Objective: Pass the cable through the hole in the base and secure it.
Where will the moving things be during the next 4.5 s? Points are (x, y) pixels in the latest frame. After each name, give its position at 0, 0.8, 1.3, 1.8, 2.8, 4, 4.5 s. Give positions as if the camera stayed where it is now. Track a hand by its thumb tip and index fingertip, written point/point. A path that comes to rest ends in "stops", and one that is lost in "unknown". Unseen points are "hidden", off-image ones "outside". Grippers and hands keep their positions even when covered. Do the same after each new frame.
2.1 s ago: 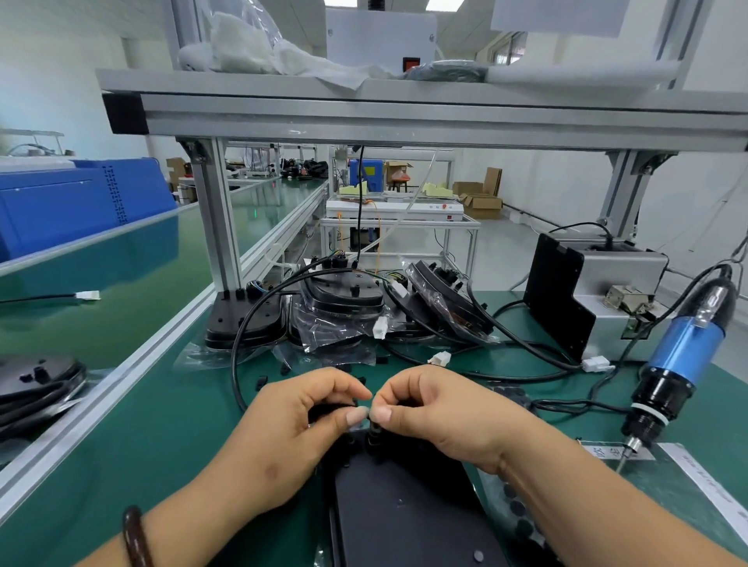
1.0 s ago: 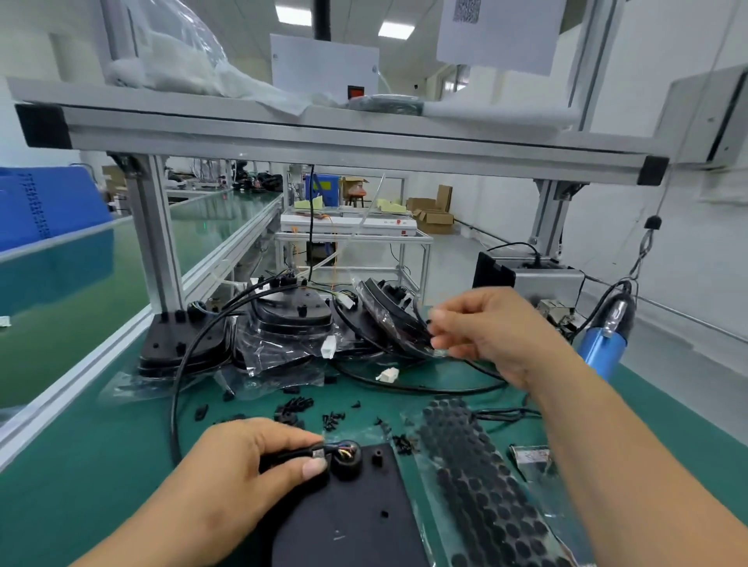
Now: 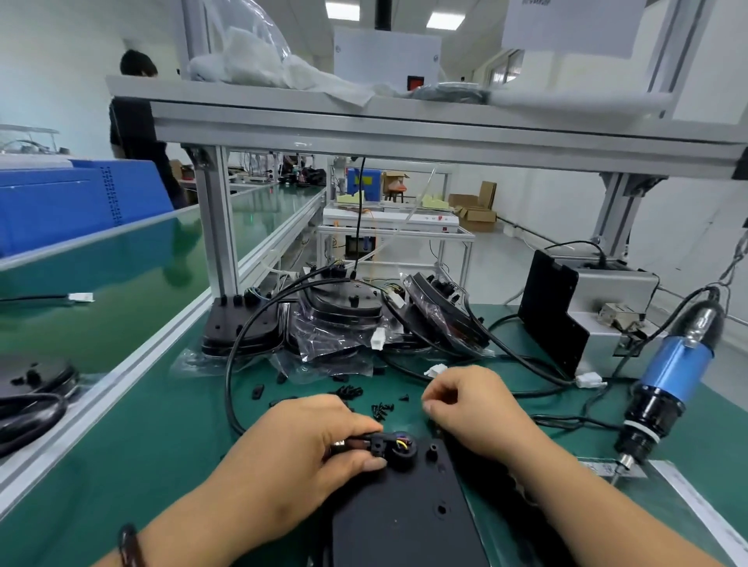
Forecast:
black power cable: (233, 351) (230, 354) (231, 348) (237, 344) (250, 353) (246, 358) (250, 353)
black plastic base: (397, 514) (398, 526) (398, 524) (398, 524) (409, 532) (414, 546) (417, 540)
left hand: (389, 469)/(401, 420) (378, 448)/(379, 439) (367, 453)/(360, 415) (343, 407)/(379, 374) (378, 421)/(392, 419) (381, 487)/(387, 419) (392, 468)/(399, 434)
right hand: (425, 399)/(422, 406) (375, 440)/(370, 447) (361, 455)/(364, 441) (371, 431)/(385, 428) (370, 440)/(367, 436) (381, 459)/(395, 465) (404, 464)/(389, 460)

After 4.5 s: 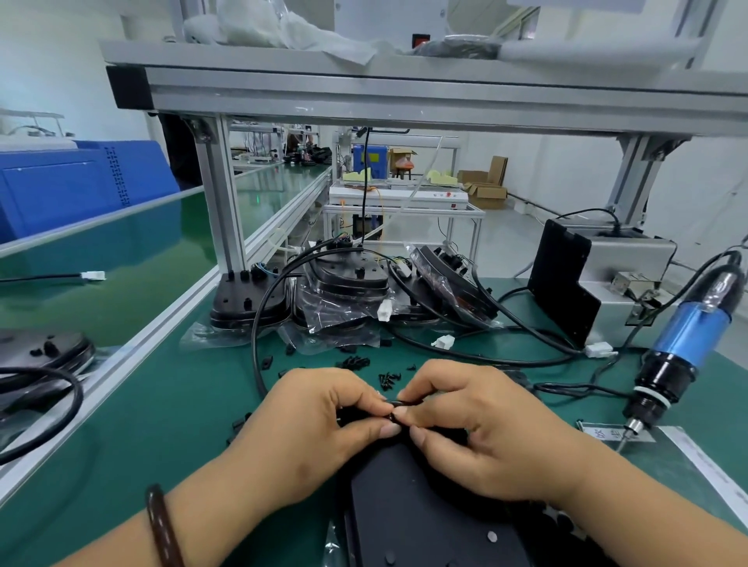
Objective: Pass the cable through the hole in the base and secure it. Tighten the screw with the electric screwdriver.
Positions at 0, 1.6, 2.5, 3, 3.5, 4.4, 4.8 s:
black power cable: (256, 320) (261, 317) (255, 317) (249, 328) (249, 327) (248, 332) (244, 340)
black plastic base: (423, 497) (416, 471) (418, 475) (416, 482) (417, 481) (416, 481) (419, 494)
blue electric screwdriver: (684, 340) (684, 340) (660, 294) (525, 226) (468, 237) (462, 238) (454, 241)
right hand: (410, 426)/(395, 423) outside (667, 245)/(608, 272) (500, 214)/(488, 208) (410, 230)/(435, 207) (402, 234)/(429, 221) (403, 231)/(429, 213)

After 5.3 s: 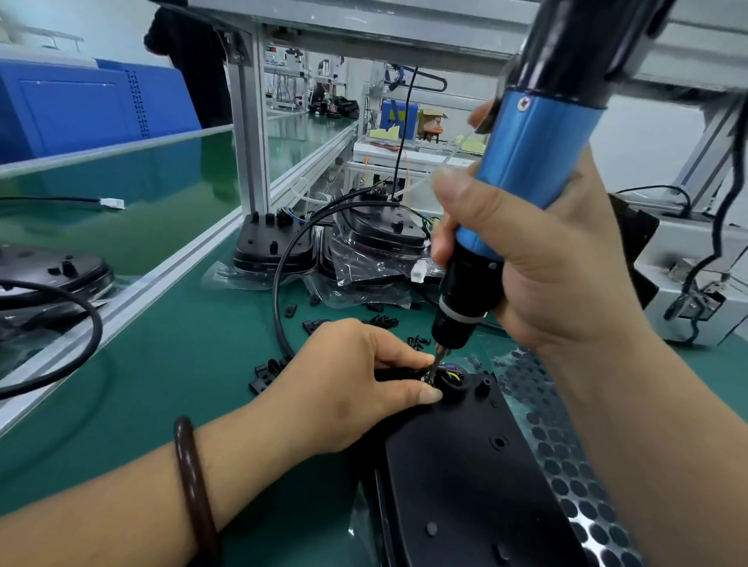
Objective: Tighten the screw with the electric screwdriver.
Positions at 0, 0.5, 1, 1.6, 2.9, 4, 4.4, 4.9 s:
black power cable: (277, 281) (279, 276) (280, 279) (281, 277) (280, 279) (286, 266) stops
black plastic base: (456, 464) (454, 462) (452, 461) (452, 463) (451, 464) (450, 455) stops
blue electric screwdriver: (526, 164) (524, 163) (528, 162) (528, 163) (528, 165) outside outside outside
left hand: (447, 398)/(447, 362) (449, 401)/(445, 354) (444, 401)/(440, 360) (441, 402)/(437, 361) (439, 405)/(430, 362) (454, 386)/(467, 355) (463, 374)/(441, 380) (460, 374)/(455, 375)
right hand: (434, 179)/(469, 130) (429, 190)/(466, 137) (432, 194)/(460, 135) (425, 198)/(455, 144) (425, 209)/(446, 139) (738, 105)/(735, 120) outside/(736, 285) outside/(713, 304)

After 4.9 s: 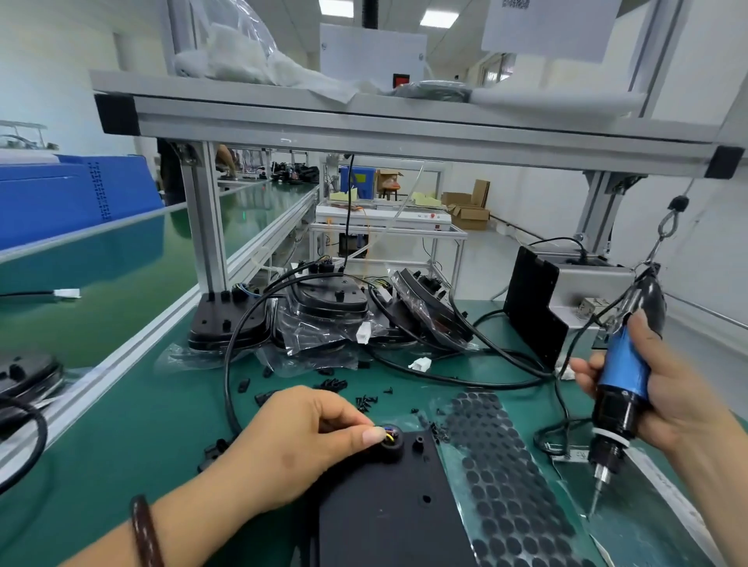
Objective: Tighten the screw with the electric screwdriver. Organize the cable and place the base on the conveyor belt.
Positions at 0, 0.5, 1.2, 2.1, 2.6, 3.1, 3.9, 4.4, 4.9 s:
blue electric screwdriver: (625, 372) (637, 388) (653, 383) stops
clear sheet of black round pads: (500, 479) (500, 479) (484, 482) (473, 483) (475, 484) (474, 488) (483, 483) (487, 485) (487, 488)
left hand: (387, 431)/(385, 432) (408, 364)/(411, 359) (432, 371)/(421, 379) (431, 400)/(448, 373) (446, 402)/(457, 365) (448, 402)/(453, 376) (422, 373)/(421, 360) (444, 404)/(448, 361) (453, 400)/(451, 340)
right hand: (631, 311)/(600, 339) (639, 305)/(629, 352) (478, 407)/(467, 392) (455, 408)/(459, 424) (455, 398)/(452, 409) (462, 396)/(460, 412) (467, 394)/(468, 415) (455, 399)/(455, 413) (461, 397)/(457, 411)

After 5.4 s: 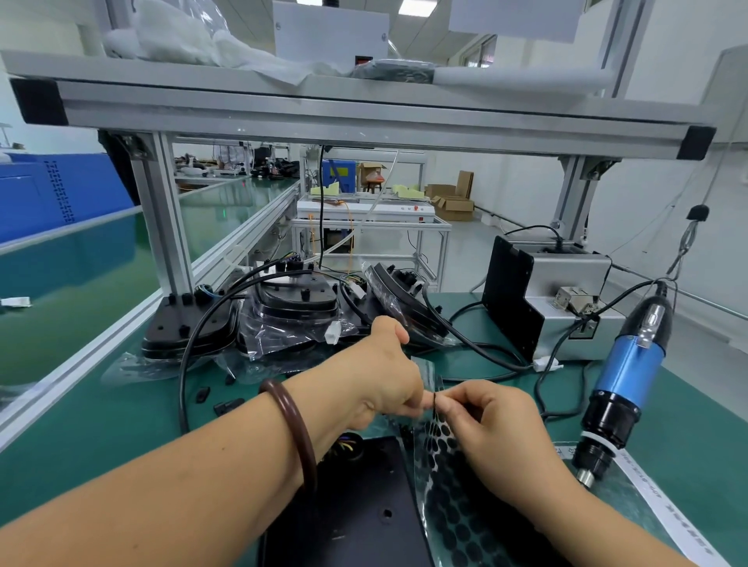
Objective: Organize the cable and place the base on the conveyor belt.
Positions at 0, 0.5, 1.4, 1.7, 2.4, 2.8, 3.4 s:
black plastic base: (346, 517) (346, 517) (346, 517) (346, 517) (346, 517) (346, 517) (377, 528)
clear sheet of black round pads: (458, 493) (460, 493) (473, 503) stops
small black round pad: hidden hidden (439, 379) (436, 360) (448, 364) (423, 404) (394, 444)
left hand: (420, 399)/(415, 337) (432, 399)/(416, 335) (414, 385)/(426, 341) (395, 384)/(415, 343) (387, 375)/(409, 332) (338, 372)/(364, 329) (356, 500)/(355, 479)
right hand: (434, 399)/(435, 416) (441, 398)/(445, 419) (441, 371)/(434, 402) (443, 368)/(428, 368) (449, 364)/(447, 369) (410, 412)/(430, 426) (393, 458)/(404, 472)

